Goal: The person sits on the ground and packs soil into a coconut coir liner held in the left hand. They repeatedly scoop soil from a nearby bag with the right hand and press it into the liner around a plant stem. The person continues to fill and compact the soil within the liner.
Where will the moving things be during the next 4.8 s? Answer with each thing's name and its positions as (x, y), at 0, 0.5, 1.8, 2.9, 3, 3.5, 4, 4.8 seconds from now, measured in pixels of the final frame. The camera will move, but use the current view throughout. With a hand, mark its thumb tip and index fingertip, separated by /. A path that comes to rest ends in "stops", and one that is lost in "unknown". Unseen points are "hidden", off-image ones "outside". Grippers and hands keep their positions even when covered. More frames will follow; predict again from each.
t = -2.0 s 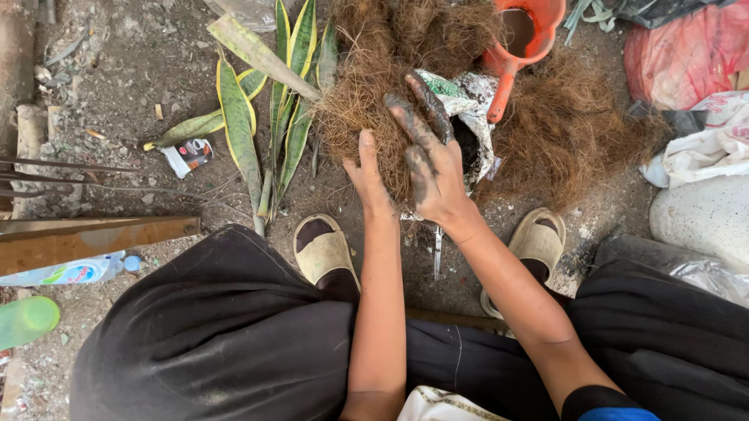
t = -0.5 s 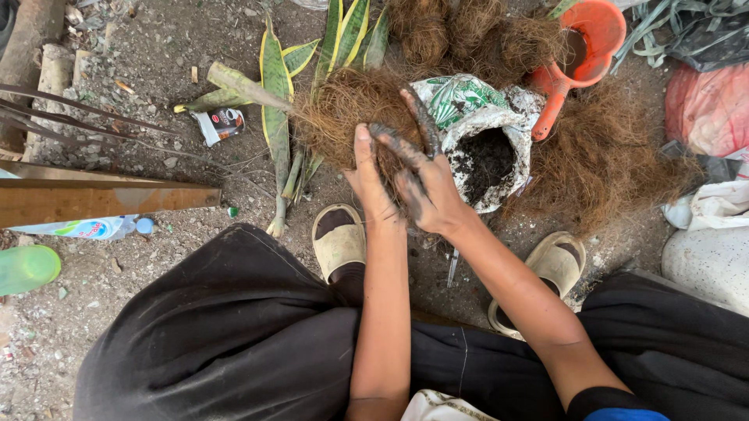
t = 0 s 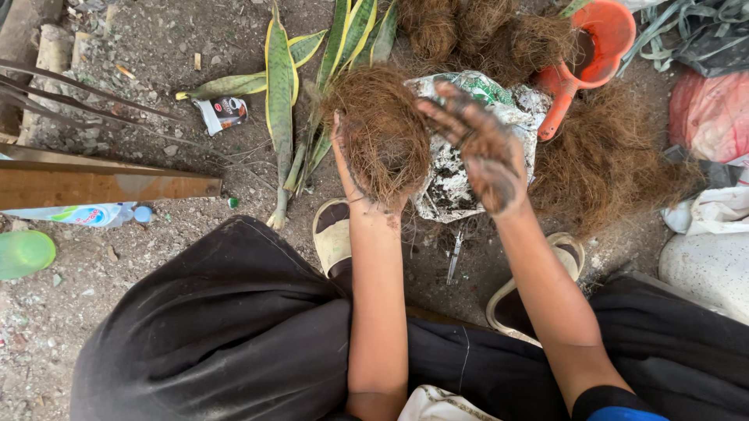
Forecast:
coir ball with plant stem: (378, 129) (404, 127) (407, 121) (406, 117) (414, 115) (430, 108) (412, 98) (369, 122)
left hand: (334, 118)/(375, 95) (371, 112)/(408, 97) (397, 115)/(419, 107) (402, 121)/(389, 118) (410, 124)/(395, 113) (388, 130)/(376, 102) (428, 127)/(381, 93) (330, 137)/(350, 101)
right hand: (471, 162)/(450, 118) (432, 188)/(403, 156) (434, 174)/(427, 112) (418, 162)/(469, 83) (418, 163)/(473, 72) (455, 131)/(471, 110) (421, 178)/(436, 106) (484, 75)/(456, 54)

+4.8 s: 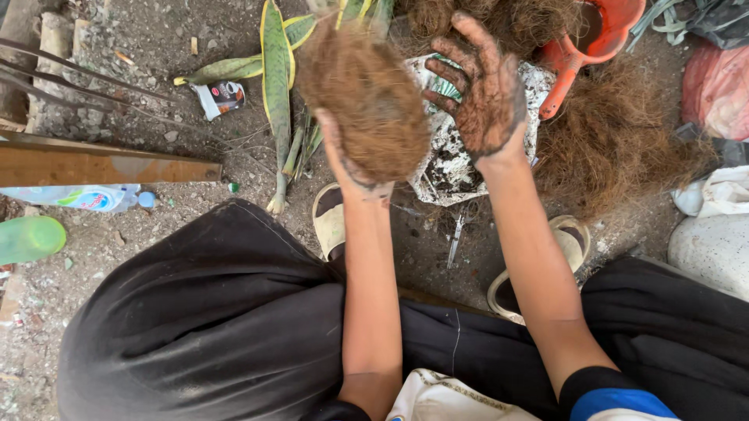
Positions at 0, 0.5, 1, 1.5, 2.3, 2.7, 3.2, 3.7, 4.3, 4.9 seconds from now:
coir ball with plant stem: (365, 103) (303, 123) (310, 123) (329, 120) (300, 117) (285, 120) (296, 116) (312, 120) (325, 114) (349, 108)
thin binding wire: hidden hidden hidden (426, 69) (461, 61) (512, 51) (518, 29) (475, 52) (415, 85) (443, 61)
left hand: (325, 119)/(346, 82) (240, 121)/(266, 70) (260, 104)/(297, 59) (281, 100)/(328, 57) (255, 141)/(299, 88) (247, 147)/(282, 92) (261, 138)/(305, 88) (293, 118)/(346, 85) (306, 116)/(352, 82) (305, 109)/(339, 75)
right hand: (481, 51)/(453, 30) (418, 124)/(412, 97) (426, 114)/(428, 102) (435, 73)/(439, 68) (479, 66)/(480, 67) (556, 45)/(558, 47) (566, 43)/(569, 44) (456, 76)/(463, 42) (443, 83)/(443, 84) (565, 34)/(543, 42)

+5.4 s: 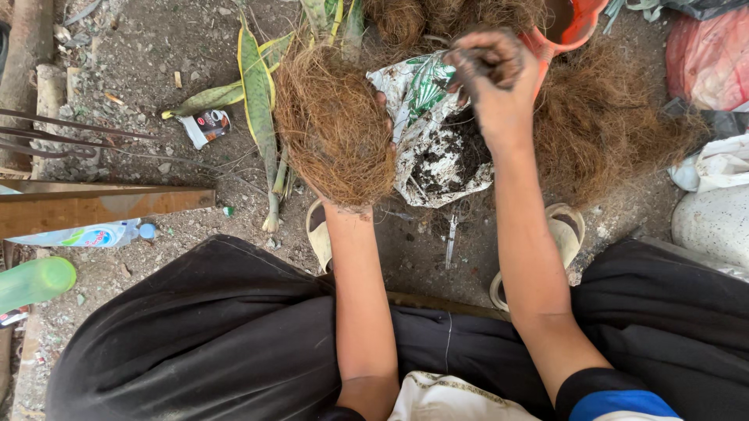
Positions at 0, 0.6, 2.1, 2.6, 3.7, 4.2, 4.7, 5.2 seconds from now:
coir ball with plant stem: (335, 126) (344, 124) (355, 107) (419, 111) (391, 100) (411, 122) (385, 100) (392, 103)
thin binding wire: (438, 41) (389, 101) (344, 113) (422, 131) (379, 100) (415, 116) (400, 107) (387, 99)
left hand: (293, 128)/(344, 83) (317, 132)/(362, 104) (300, 128)/(335, 100) (376, 111)/(392, 116) (330, 109)/(370, 88) (367, 108)/(390, 98) (399, 103)/(340, 93) (332, 110)/(355, 93)
right hand: (454, 55)/(458, 49) (411, 108)/(412, 95) (403, 181)/(394, 175) (497, 81)/(484, 71) (431, 155)/(430, 140) (543, 61)/(546, 52) (442, 108)/(441, 100) (431, 141)/(429, 142)

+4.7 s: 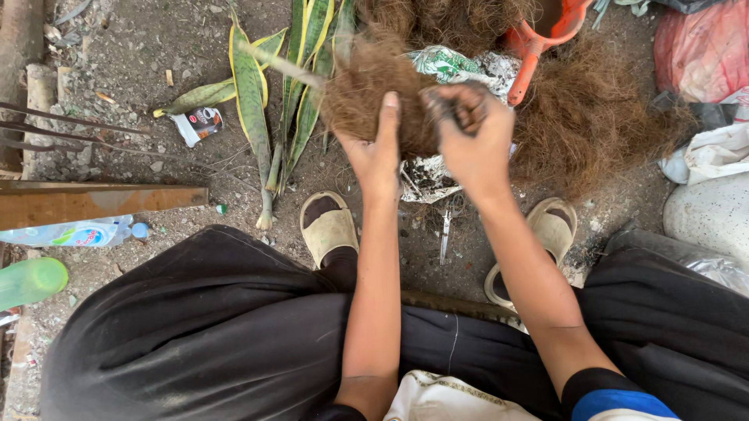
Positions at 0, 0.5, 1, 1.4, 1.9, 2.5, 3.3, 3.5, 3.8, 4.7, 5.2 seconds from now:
coir ball with plant stem: (377, 96) (384, 98) (413, 118) (372, 104) (403, 106) (381, 106) (385, 111) (379, 112) (361, 117) (391, 106) (369, 111)
thin binding wire: (392, 103) (380, 96) (397, 80) (384, 99) (393, 105) (393, 113) (392, 117) (380, 117) (353, 126) (413, 119) (366, 119)
left hand: (391, 98)/(332, 89) (323, 105)/(347, 89) (425, 111)/(354, 103) (342, 108)/(340, 98) (348, 113)/(369, 93) (326, 110)/(349, 99) (346, 110)/(377, 97) (334, 115)/(371, 86) (303, 124)/(362, 79) (396, 118)/(354, 92) (316, 121)/(365, 77)
right hand: (433, 102)/(432, 94) (425, 138)/(422, 139) (481, 72)/(483, 70) (397, 174)/(389, 157) (454, 115)/(457, 99) (431, 107)/(433, 96) (433, 99)/(436, 90) (486, 73)/(486, 70) (489, 75)/(487, 67) (443, 118)/(446, 106) (512, 69)/(507, 66)

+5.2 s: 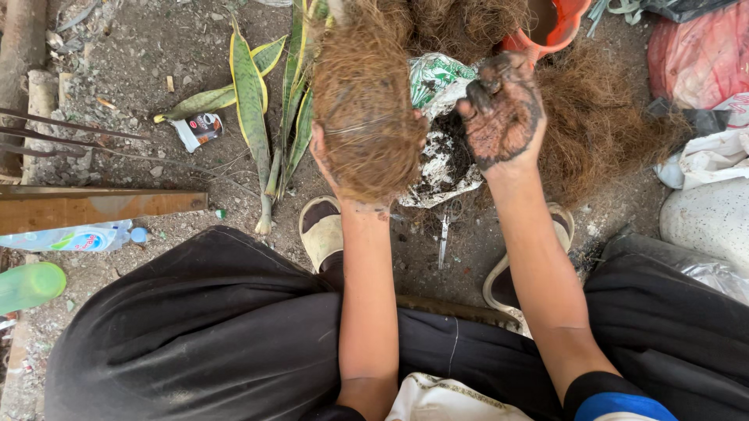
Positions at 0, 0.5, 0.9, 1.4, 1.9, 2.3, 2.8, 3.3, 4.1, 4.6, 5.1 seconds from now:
coir ball with plant stem: (367, 117) (367, 120) (399, 117) (388, 115) (409, 115) (403, 113) (401, 107) (393, 105) (407, 111) (402, 105) (383, 111)
thin binding wire: (365, 125) (367, 127) (413, 134) (406, 131) (411, 128) (408, 130) (412, 124) (406, 116) (415, 123) (412, 122) (390, 122)
left hand: (315, 127)/(364, 84) (322, 120)/(352, 94) (389, 129)/(351, 100) (393, 125)/(346, 94) (412, 137)/(374, 86) (407, 139)/(367, 84) (410, 125)/(357, 86) (401, 121)/(353, 91) (393, 119)/(352, 107) (412, 112)/(371, 92) (339, 120)/(336, 113)
right hand: (509, 76)/(503, 73) (465, 105)/(472, 104) (448, 140)/(449, 125) (445, 156)/(437, 116) (454, 144)/(442, 132) (434, 140)/(431, 128) (438, 141)/(437, 126) (432, 147)/(424, 119) (437, 141)/(437, 126) (434, 143)/(430, 124) (451, 98)/(437, 71)

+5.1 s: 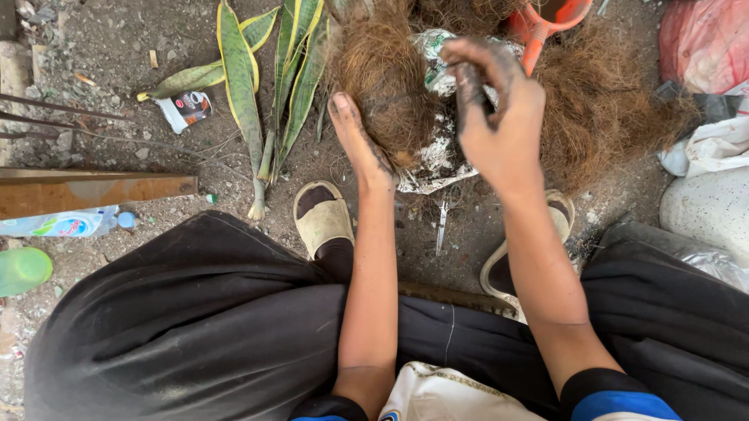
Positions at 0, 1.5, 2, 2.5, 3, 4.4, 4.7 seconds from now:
coir ball with plant stem: (382, 91) (424, 11) (413, 11) stops
snake plant leaf cutting: (328, 53) (328, 53) (341, 41) (348, 41) (382, 19) (392, 30) (385, 25)
left hand: (334, 101)/(331, 93) (333, 137)/(309, 133) (345, 148)/(327, 141) (366, 125)/(370, 128) (345, 127)/(338, 131) (426, 93)/(421, 79) (430, 89)/(419, 73)
right hand: (454, 79)/(441, 49) (426, 25)/outside (367, 84)/(363, 64) (361, 99)/(359, 92) (379, 53)/(371, 49) (461, 134)/(460, 106) (447, 155)/(465, 115)

